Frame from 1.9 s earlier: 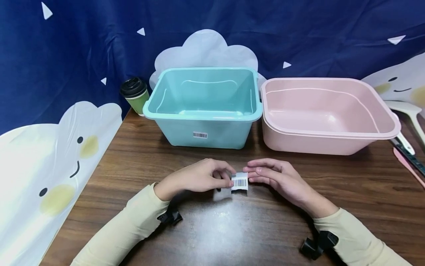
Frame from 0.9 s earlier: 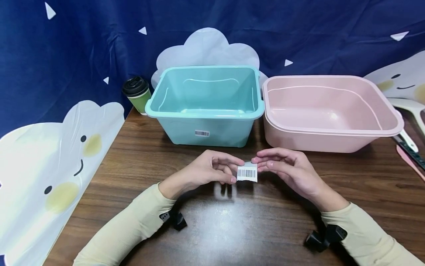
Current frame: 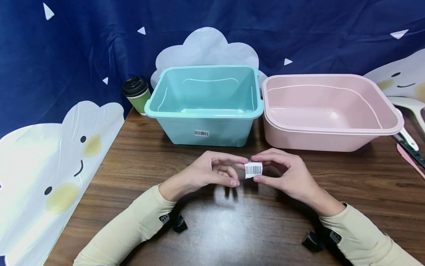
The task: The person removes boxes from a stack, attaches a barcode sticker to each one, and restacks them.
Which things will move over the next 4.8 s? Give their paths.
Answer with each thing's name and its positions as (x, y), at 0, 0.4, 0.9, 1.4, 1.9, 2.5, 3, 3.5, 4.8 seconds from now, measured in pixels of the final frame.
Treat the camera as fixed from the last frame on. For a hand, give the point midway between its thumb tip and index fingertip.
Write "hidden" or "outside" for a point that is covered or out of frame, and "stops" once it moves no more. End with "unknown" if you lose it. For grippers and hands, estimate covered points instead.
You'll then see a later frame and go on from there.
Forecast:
white barcode sticker: (254, 170) (256, 169) (256, 168) (257, 165) (258, 162) (251, 176) (253, 172) (257, 167) (271, 161)
white sticker backing paper: (254, 167) (256, 167) (256, 166) (257, 164) (258, 162) (251, 173) (254, 170) (254, 166) (248, 180)
left hand: (246, 173) (247, 172) (248, 174) (247, 175) (247, 175) (245, 175) (246, 171) (244, 170) (260, 175)
right hand: (258, 170) (259, 170) (260, 169) (262, 167) (265, 163) (268, 162) (256, 173) (262, 171) (276, 161)

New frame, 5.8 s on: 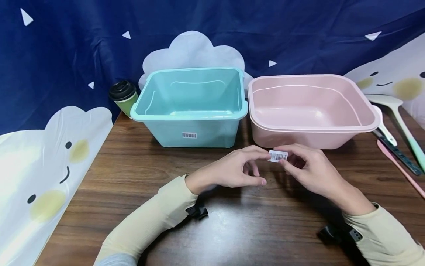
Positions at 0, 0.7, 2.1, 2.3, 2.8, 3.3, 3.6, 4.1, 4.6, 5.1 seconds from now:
white barcode sticker: (278, 157) (295, 153) (311, 145) (312, 143) (309, 143) (309, 140) (307, 141) (308, 140) stops
left hand: (273, 170) (287, 164) (305, 158) (307, 158) stops
right hand: (282, 156) (299, 152) (316, 145) (317, 143) (317, 141) (316, 142) (314, 143) (314, 141) (313, 142) (317, 141)

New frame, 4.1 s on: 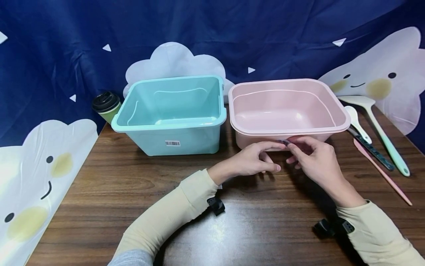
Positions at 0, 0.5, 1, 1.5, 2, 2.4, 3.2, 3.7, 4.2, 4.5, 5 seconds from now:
left hand: (288, 157) (288, 158) (288, 158) (286, 158) (283, 157) (270, 156) (251, 121) (251, 98) (260, 106) (261, 109) (261, 113)
right hand: (292, 143) (291, 143) (295, 142) (290, 146) (293, 145) (298, 144) (317, 140) (339, 96) (350, 91) (354, 93) (348, 101)

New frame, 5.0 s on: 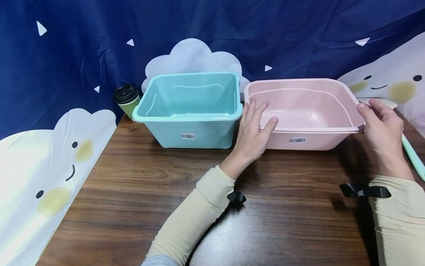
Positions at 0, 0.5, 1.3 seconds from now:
white barcode sticker: (297, 140) (297, 140) (311, 140)
pink plastic basin: (304, 114) (304, 114) (319, 112)
right hand: (369, 102) (359, 106) (379, 98)

